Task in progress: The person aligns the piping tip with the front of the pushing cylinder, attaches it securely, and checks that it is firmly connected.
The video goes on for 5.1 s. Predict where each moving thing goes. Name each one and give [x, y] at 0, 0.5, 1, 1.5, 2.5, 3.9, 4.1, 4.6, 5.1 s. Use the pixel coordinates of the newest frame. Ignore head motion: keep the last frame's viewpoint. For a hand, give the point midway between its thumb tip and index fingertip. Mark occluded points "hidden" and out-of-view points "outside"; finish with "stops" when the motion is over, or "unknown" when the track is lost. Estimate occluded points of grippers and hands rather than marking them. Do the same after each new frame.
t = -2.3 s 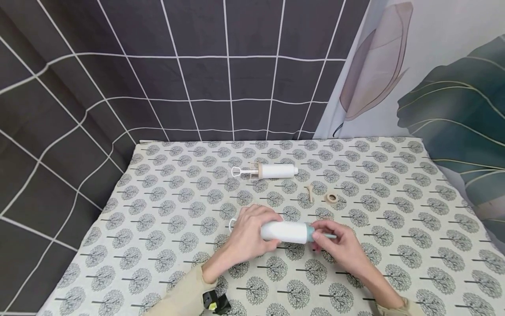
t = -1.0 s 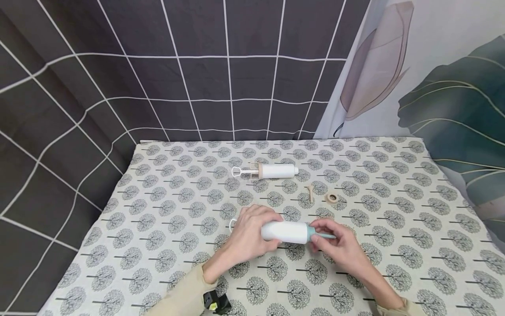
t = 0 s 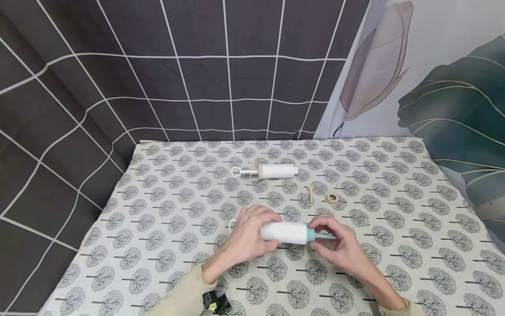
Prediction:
white piping syringe with teal nozzle: [282, 232] [283, 232] [282, 232] [283, 233] [281, 233] [279, 234] [278, 233] [272, 231] [264, 228]
left hand: [285, 235] [285, 235] [284, 235] [284, 235] [283, 236] [280, 237] [279, 237] [274, 234] [266, 230]
right hand: [314, 238] [314, 237] [314, 237] [313, 236] [312, 238] [309, 239] [309, 238] [314, 230] [318, 228]

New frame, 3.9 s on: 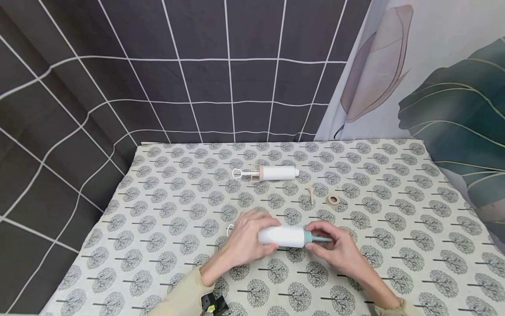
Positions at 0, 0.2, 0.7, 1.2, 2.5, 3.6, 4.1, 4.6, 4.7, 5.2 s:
white piping syringe with teal nozzle: [280, 235] [279, 234] [273, 233] [266, 230] [256, 225] stops
left hand: [281, 238] [280, 238] [275, 236] [267, 232] [257, 228] [266, 205] [279, 197] [292, 190] [293, 191] [300, 194]
right hand: [310, 240] [310, 240] [315, 232] [319, 230] [318, 230] [323, 227] [331, 216] [339, 207] [341, 207] [343, 206]

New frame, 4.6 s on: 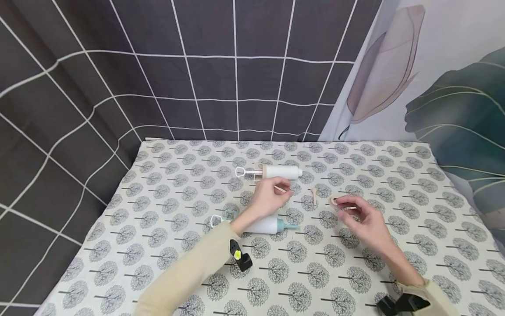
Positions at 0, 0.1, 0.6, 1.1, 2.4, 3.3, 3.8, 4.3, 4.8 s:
left hand: [295, 190] [296, 191] [303, 194] [310, 194] [318, 194] stops

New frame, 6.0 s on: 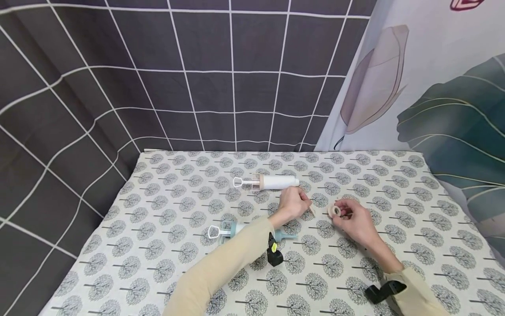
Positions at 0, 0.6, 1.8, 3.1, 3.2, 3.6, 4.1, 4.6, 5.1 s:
slender beige piping tip: [311, 210] [312, 209] [312, 208] [312, 211] [312, 211] [314, 212] [322, 215] stops
beige coupler ring: [335, 211] [334, 210] [326, 209] [318, 210] stops
left hand: [313, 204] [314, 203] [310, 204] [312, 211] [312, 211] [313, 213] [316, 215] stops
right hand: [339, 214] [339, 215] [332, 214] [322, 215] stops

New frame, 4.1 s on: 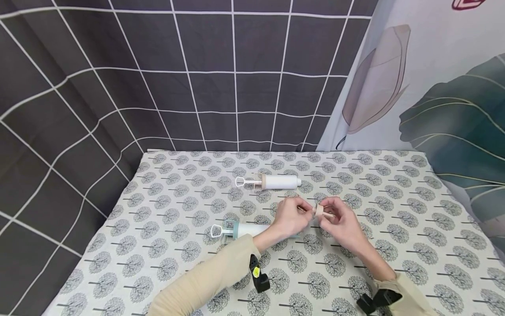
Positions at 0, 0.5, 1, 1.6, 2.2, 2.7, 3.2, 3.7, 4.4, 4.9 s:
left hand: [318, 214] [318, 216] [318, 217] [318, 217] [318, 216] [318, 217] [314, 214] [304, 205] [285, 182] [280, 174]

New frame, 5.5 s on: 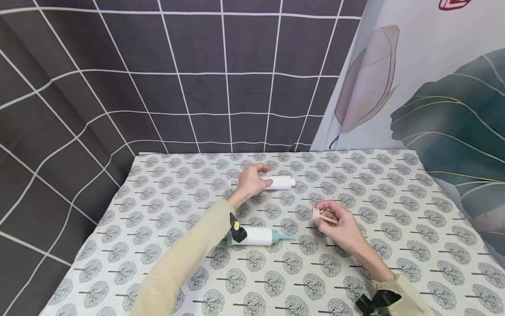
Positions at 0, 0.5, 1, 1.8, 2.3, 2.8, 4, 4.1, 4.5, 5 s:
white piping syringe with beige cap: [275, 183] [275, 183] [275, 183] [275, 185] [275, 186] [276, 189] [273, 207] [273, 209] [274, 214] [275, 217]
beige coupler ring: [316, 213] [317, 214] [317, 214] [316, 214] [316, 215] [316, 214] [313, 213] [312, 213] [308, 216] [305, 218]
left hand: [274, 175] [274, 179] [275, 182] [275, 186] [275, 187] [276, 191] [270, 210] [270, 212] [270, 217] [270, 219]
right hand: [320, 218] [321, 219] [321, 219] [320, 219] [319, 219] [320, 219] [317, 218] [316, 218] [313, 222] [309, 222]

